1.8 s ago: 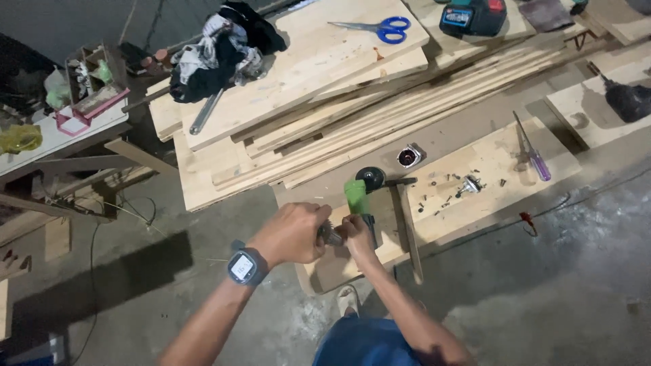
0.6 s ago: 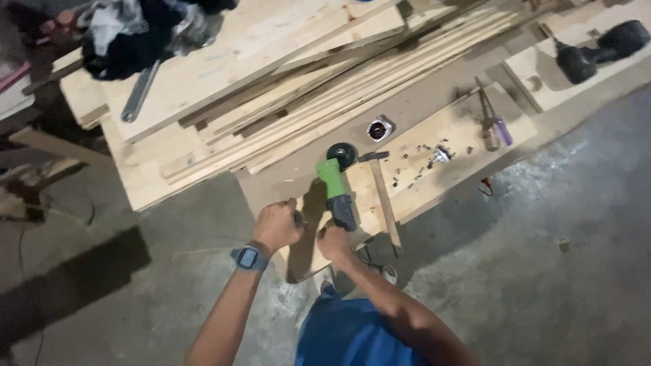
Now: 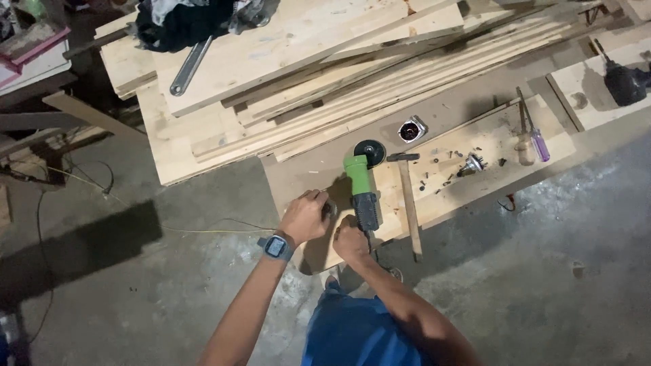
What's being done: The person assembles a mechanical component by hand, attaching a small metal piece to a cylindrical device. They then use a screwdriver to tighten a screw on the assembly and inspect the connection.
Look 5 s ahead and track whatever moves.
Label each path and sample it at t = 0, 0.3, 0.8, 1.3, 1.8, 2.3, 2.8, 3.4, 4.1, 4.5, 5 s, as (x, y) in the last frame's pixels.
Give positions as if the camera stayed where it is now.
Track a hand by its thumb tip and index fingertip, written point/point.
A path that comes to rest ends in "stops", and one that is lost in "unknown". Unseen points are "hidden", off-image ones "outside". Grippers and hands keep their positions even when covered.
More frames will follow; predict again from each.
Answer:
metal motor armature with grey fan: (329, 210) (327, 211) (315, 210) (351, 189) (356, 169) (372, 169) (417, 188) (424, 199) (455, 202) (476, 193) (526, 165)
tiny dark metal nut: hidden hidden hidden hidden hidden hidden (335, 223) (327, 222) (318, 220) (347, 198) (397, 132)
left hand: (327, 212)/(326, 199) (328, 212)/(324, 202) (315, 217)/(311, 201) (323, 213)/(317, 204) (337, 205)/(328, 195) (346, 205)/(338, 193) (325, 226)/(327, 220) (334, 227)/(334, 227) (328, 215)/(331, 216) (354, 194)/(358, 193) (401, 127)/(404, 128)
right hand: (340, 234)/(344, 241) (340, 228)/(343, 238) (338, 233)/(342, 232) (356, 187)/(351, 185) (358, 162)/(356, 165) (390, 157)/(384, 161) (436, 187)/(423, 185) (442, 196)/(434, 196) (473, 203)/(461, 200) (494, 197)/(483, 195) (542, 165)/(534, 162)

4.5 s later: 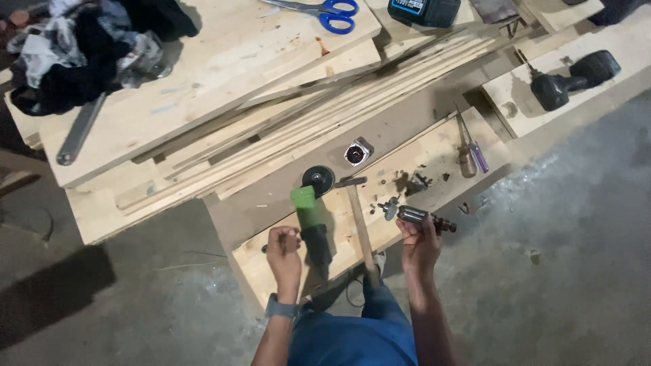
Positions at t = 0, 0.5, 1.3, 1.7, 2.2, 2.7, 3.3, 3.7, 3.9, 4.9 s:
metal motor armature with grey fan: (414, 216) (458, 180) (433, 145) (432, 143) (429, 149) (403, 164) (402, 168) (397, 169) stops
tiny dark metal nut: (284, 239) (333, 160) (384, 161) (400, 160) (397, 173) (370, 196) (362, 198) (360, 199) (360, 197) (358, 194)
left hand: (291, 233)/(295, 232) (336, 154)/(339, 155) (384, 160)/(386, 158) (395, 158)/(397, 157) (395, 176)/(396, 175) (368, 200)/(373, 196) (357, 197)/(360, 193) (357, 203)/(363, 200) stops
right hand: (430, 218)/(420, 217) (472, 180)/(465, 177) (444, 143)/(440, 138) (445, 135)/(441, 125) (440, 132)/(436, 133) (418, 149)/(417, 147) (414, 150)/(411, 154) (409, 150)/(407, 150) (409, 148)/(404, 147) (398, 145)/(400, 150)

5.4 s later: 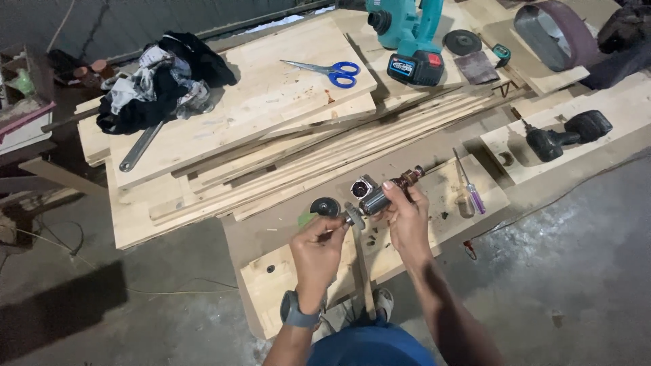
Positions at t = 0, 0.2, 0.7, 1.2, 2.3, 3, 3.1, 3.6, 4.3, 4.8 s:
small round metal bearing: (271, 268) (271, 268) (271, 268) (271, 268) (271, 268) (271, 268) (271, 268) hidden hidden (284, 233)
tiny dark metal nut: (343, 222) (342, 220) (340, 221) (340, 221) (337, 220) (333, 212) (332, 219) (325, 229) hidden hidden
left hand: (343, 228)/(343, 221) (340, 227)/(343, 220) (337, 227)/(340, 222) (340, 227)/(342, 227) (338, 222)/(337, 218) (332, 212)/(331, 219) (330, 219)/(330, 225) (322, 228)/(321, 231) (275, 268)/(269, 262) (290, 236)/(282, 220)
right hand: (386, 183)/(386, 188) (389, 183)/(386, 189) (381, 182)/(382, 189) (379, 181)/(380, 190) (374, 184)/(373, 193) (393, 178)/(386, 181) (393, 184)/(385, 185) (384, 194)/(370, 192) (384, 185)/(381, 195) (388, 184)/(385, 194)

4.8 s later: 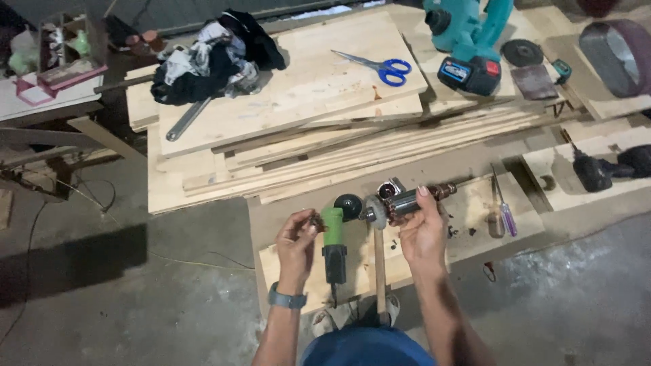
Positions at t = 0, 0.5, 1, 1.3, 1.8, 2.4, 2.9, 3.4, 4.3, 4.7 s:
metal motor armature with grey fan: (406, 203) (413, 204) (410, 207) (407, 207) (407, 208) (411, 206) (415, 204) (420, 207) (405, 218) (399, 218)
small round metal bearing: (311, 223) (347, 220) (354, 220) (356, 219) (359, 218) (365, 216) (371, 214) (379, 216) (397, 220) (397, 220)
left hand: (316, 226)/(310, 210) (345, 226)/(343, 209) (351, 225)/(348, 208) (353, 225)/(349, 208) (359, 223)/(353, 208) (365, 223)/(356, 207) (369, 223)/(362, 206) (376, 225)/(370, 211) (400, 227)/(392, 210) (401, 226)/(397, 207)
right hand: (423, 188)/(419, 198) (434, 189)/(429, 194) (432, 193)/(426, 200) (428, 196)/(426, 199) (424, 196)/(425, 196) (428, 198)/(427, 197) (434, 195)/(432, 195) (442, 194)/(439, 192) (422, 204)/(408, 203) (414, 208)/(399, 206)

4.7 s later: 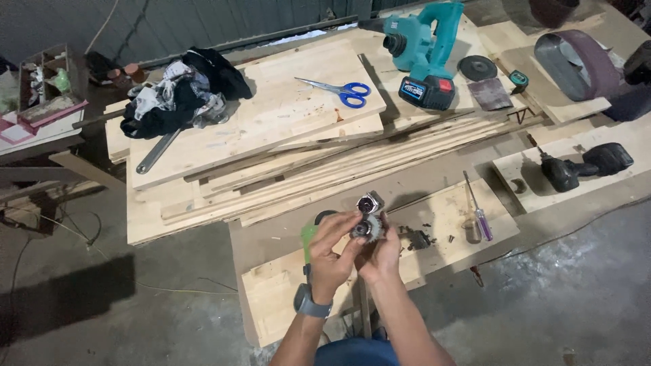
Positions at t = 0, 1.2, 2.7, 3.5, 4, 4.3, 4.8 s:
metal motor armature with grey fan: (373, 227) (394, 223) (373, 223) (377, 226) (378, 221) stops
small round metal bearing: (361, 230) (353, 240) (347, 235) stops
left hand: (367, 235)/(362, 217) (357, 248)/(353, 231) (349, 241)/(342, 229) (343, 246)/(339, 236) (349, 251)/(343, 236) (355, 253)/(346, 241) (352, 248)/(345, 237)
right hand: (387, 216)/(373, 215) (401, 206)/(407, 209) (380, 200)/(376, 206) (387, 209)/(389, 217) (386, 198)/(388, 214) (380, 193)/(383, 209) (380, 192)/(386, 206)

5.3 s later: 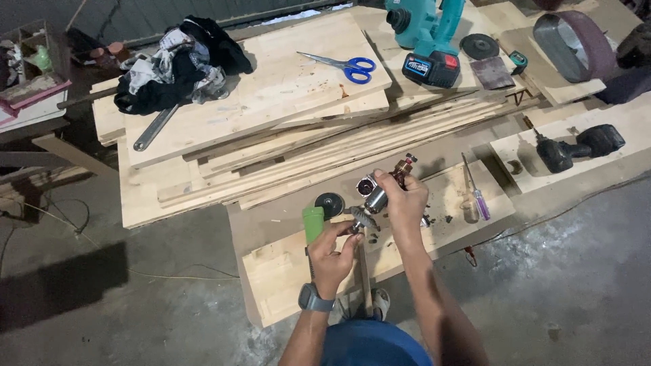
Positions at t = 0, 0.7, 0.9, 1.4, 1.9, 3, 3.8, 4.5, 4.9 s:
metal motor armature with grey fan: (378, 198) (381, 193) (386, 195) (397, 196) (399, 197) (390, 199) (387, 196) (388, 200) (397, 200)
small round metal bearing: (357, 225) (352, 210) (355, 208) (370, 210) (372, 212) (366, 218) (362, 210) (362, 217) (378, 233)
left hand: (361, 232)/(354, 225) (345, 209)/(351, 214) (346, 207)/(354, 215) (356, 211)/(371, 216) (360, 218)/(368, 218) (358, 220)/(362, 221) (358, 214)/(359, 213) (334, 213)/(343, 217) (354, 226)/(360, 229)
right hand: (373, 169)/(382, 183) (389, 172)/(389, 185) (397, 177)/(392, 187) (412, 175)/(409, 185) (412, 174)/(410, 185) (398, 174)/(401, 187) (397, 176)/(396, 187) (396, 177)/(396, 184) (404, 181)/(403, 184)

